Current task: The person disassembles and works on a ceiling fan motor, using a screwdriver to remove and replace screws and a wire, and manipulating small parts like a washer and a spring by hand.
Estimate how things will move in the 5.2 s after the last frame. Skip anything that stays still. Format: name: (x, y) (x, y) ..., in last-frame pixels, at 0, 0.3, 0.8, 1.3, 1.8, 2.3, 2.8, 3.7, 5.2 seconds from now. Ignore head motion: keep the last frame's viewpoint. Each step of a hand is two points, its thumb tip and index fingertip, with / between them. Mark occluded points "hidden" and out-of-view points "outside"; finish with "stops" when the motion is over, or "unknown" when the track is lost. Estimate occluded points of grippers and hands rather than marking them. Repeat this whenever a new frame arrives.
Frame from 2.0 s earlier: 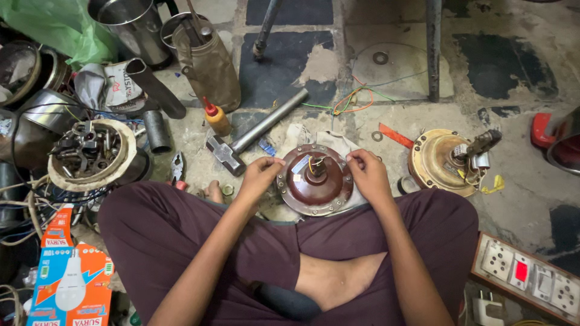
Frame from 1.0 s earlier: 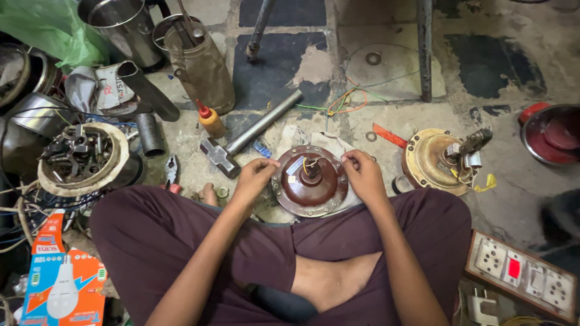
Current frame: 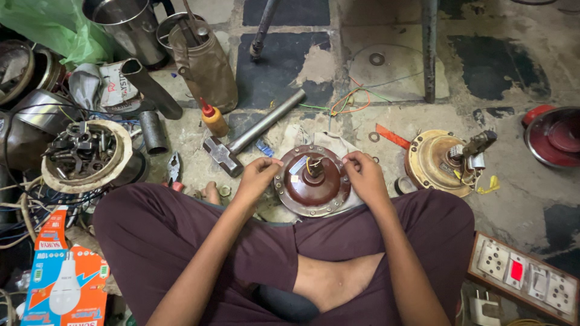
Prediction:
maroon ceiling fan motor: (313, 181) (315, 181) (307, 177) (298, 178) (307, 206) (317, 249) (331, 258) (333, 241) (325, 252)
green-handled screwdriver: hidden hidden hidden hidden (134, 314) (134, 314) (134, 314) outside (406, 204)
left hand: (276, 167)/(280, 165) (295, 160)/(291, 139) (306, 171)/(310, 159) (277, 151)/(270, 158) (296, 166)/(295, 163) (319, 208)/(322, 209) (329, 217)/(336, 211) (338, 228)/(345, 218) (354, 189)/(361, 217)
right hand: (346, 162)/(346, 159) (344, 166)/(344, 162) (346, 160)/(346, 159) (330, 158)/(332, 169) (346, 199)/(344, 202) (402, 292)/(395, 284) (466, 272)/(460, 269) outside (472, 177)/(441, 177)

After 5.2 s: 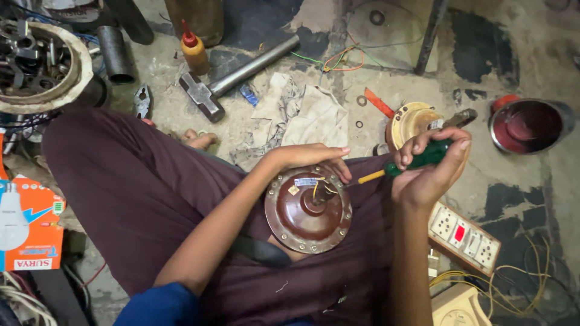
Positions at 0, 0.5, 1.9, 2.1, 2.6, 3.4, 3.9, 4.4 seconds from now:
maroon ceiling fan motor: (308, 208) (309, 216) (266, 169) (271, 170) (313, 209) (321, 236) (316, 231) (315, 239)
green-handled screwdriver: (399, 167) (398, 169) (435, 227) (436, 229) (412, 239) (366, 259) (363, 264) (366, 269)
small metal shackle bracket with bolt: hidden hidden hidden hidden (256, 180) (295, 260) (301, 274) (298, 295)
left hand: (347, 149)/(347, 178) (342, 171)/(346, 183) (278, 164)/(303, 156) (283, 166)/(307, 156) (301, 181)/(305, 154) (301, 267)/(309, 252) (300, 290)/(303, 286) (270, 233)/(271, 198)
right hand: (471, 143)/(439, 142) (477, 150)/(443, 146) (486, 232)/(475, 236) (497, 234)/(482, 234) (402, 246)/(393, 227) (345, 254)/(360, 227) (342, 262)/(360, 231) (343, 271)/(357, 242)

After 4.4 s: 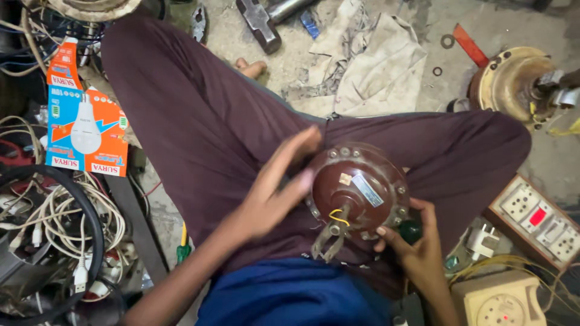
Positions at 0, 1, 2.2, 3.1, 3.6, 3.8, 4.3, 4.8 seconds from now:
maroon ceiling fan motor: (355, 191) (339, 52) (354, 43) (339, 48) (344, 41) (336, 41) (338, 45) (339, 45)
green-handled screwdriver: (409, 231) (398, 97) (404, 33) stops
small metal shackle bracket with bolt: (328, 243) (343, 48) outside (344, 25) (333, 10) (337, 20) (343, 15) (345, 17)
left hand: (309, 175)/(314, 138) (338, 1)/(328, 20) (361, 21)/(358, 10) (335, 35)/(334, 23) (326, 26)/(325, 15) (323, 27)/(321, 16) (333, 27)/(331, 23) (334, 28)/(333, 24)
right hand: (381, 229)/(403, 201) (370, 64)/(376, 53) (423, 47)/(445, 25) (371, 32)/(368, 19) (351, 18)/(350, 15) (350, 20)/(354, 5) (362, 23)/(376, 4) (361, 25)/(379, 4)

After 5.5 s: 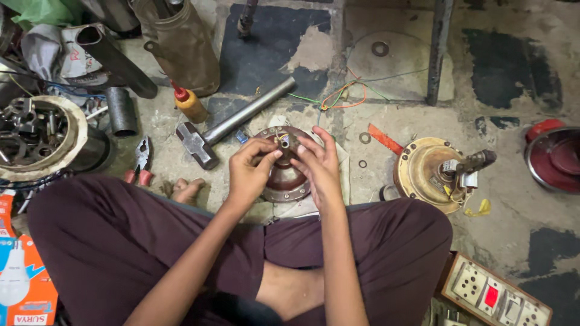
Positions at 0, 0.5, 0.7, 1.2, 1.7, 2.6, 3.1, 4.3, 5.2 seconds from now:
maroon ceiling fan motor: (284, 165) (284, 165) (284, 166) (287, 165) (290, 162) (298, 153) (283, 165) (289, 162) (289, 162)
small metal shackle bracket with bolt: (285, 143) (284, 143) (285, 144) (285, 144) (286, 139) (287, 130) (280, 145) (288, 190) (301, 190)
left hand: (278, 153)/(275, 149) (278, 152)/(275, 149) (277, 153)/(275, 150) (278, 153)/(275, 151) (280, 142)/(276, 146) (277, 142)/(282, 142) (269, 165)/(272, 161) (283, 193)/(290, 188) (290, 191)/(306, 200)
right hand: (303, 150)/(316, 128) (302, 146)/(318, 126) (307, 146)/(326, 127) (299, 140)/(297, 141) (295, 140)/(296, 133) (302, 136)/(299, 128) (289, 130)/(293, 136) (293, 116)/(309, 112) (337, 182)/(330, 166)

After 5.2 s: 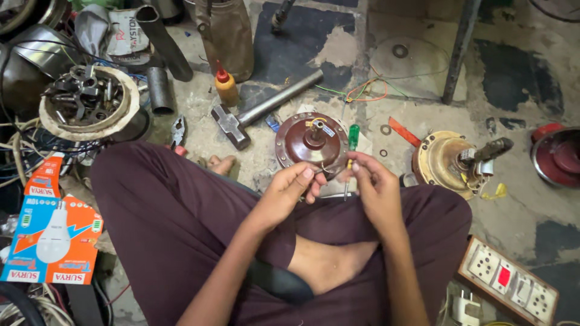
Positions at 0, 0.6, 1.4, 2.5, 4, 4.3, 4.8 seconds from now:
small metal shackle bracket with bolt: (319, 171) (328, 177) (327, 177) (318, 184) (322, 192) (330, 203) (337, 205)
left hand: (309, 171)/(322, 182) (317, 177)/(327, 181) (317, 183)/(324, 187) (311, 189)/(316, 192) (310, 196)/(312, 195) (321, 208)/(320, 204) (326, 210)/(330, 208)
right hand: (354, 167)/(348, 152) (334, 174)/(332, 168) (339, 172)/(343, 172) (344, 178)/(341, 167) (331, 188)/(338, 195) (343, 165)/(347, 166) (359, 180)/(358, 178)

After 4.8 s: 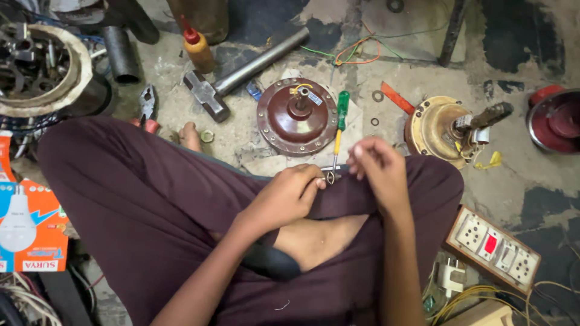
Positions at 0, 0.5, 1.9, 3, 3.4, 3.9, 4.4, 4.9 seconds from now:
green-handled screwdriver: (340, 129) (340, 129) (346, 127) (358, 111) (357, 116) (360, 100) (360, 100) (349, 121)
small metal shackle bracket with bolt: (330, 177) (331, 173) (370, 60) stops
left hand: (318, 183)/(322, 181) (321, 177)/(322, 174) (304, 110)/(319, 84) (253, 84)/(252, 58) (251, 77)/(243, 49) (229, 77)/(254, 58) (233, 79)/(250, 63) (218, 85)/(228, 76)
right hand: (353, 150)/(351, 149) (332, 159)/(335, 157) (341, 143)/(352, 122) (352, 119)/(355, 107) (353, 123)/(354, 112) (281, 98)/(284, 94) (341, 117)/(342, 115) (346, 156)/(348, 156)

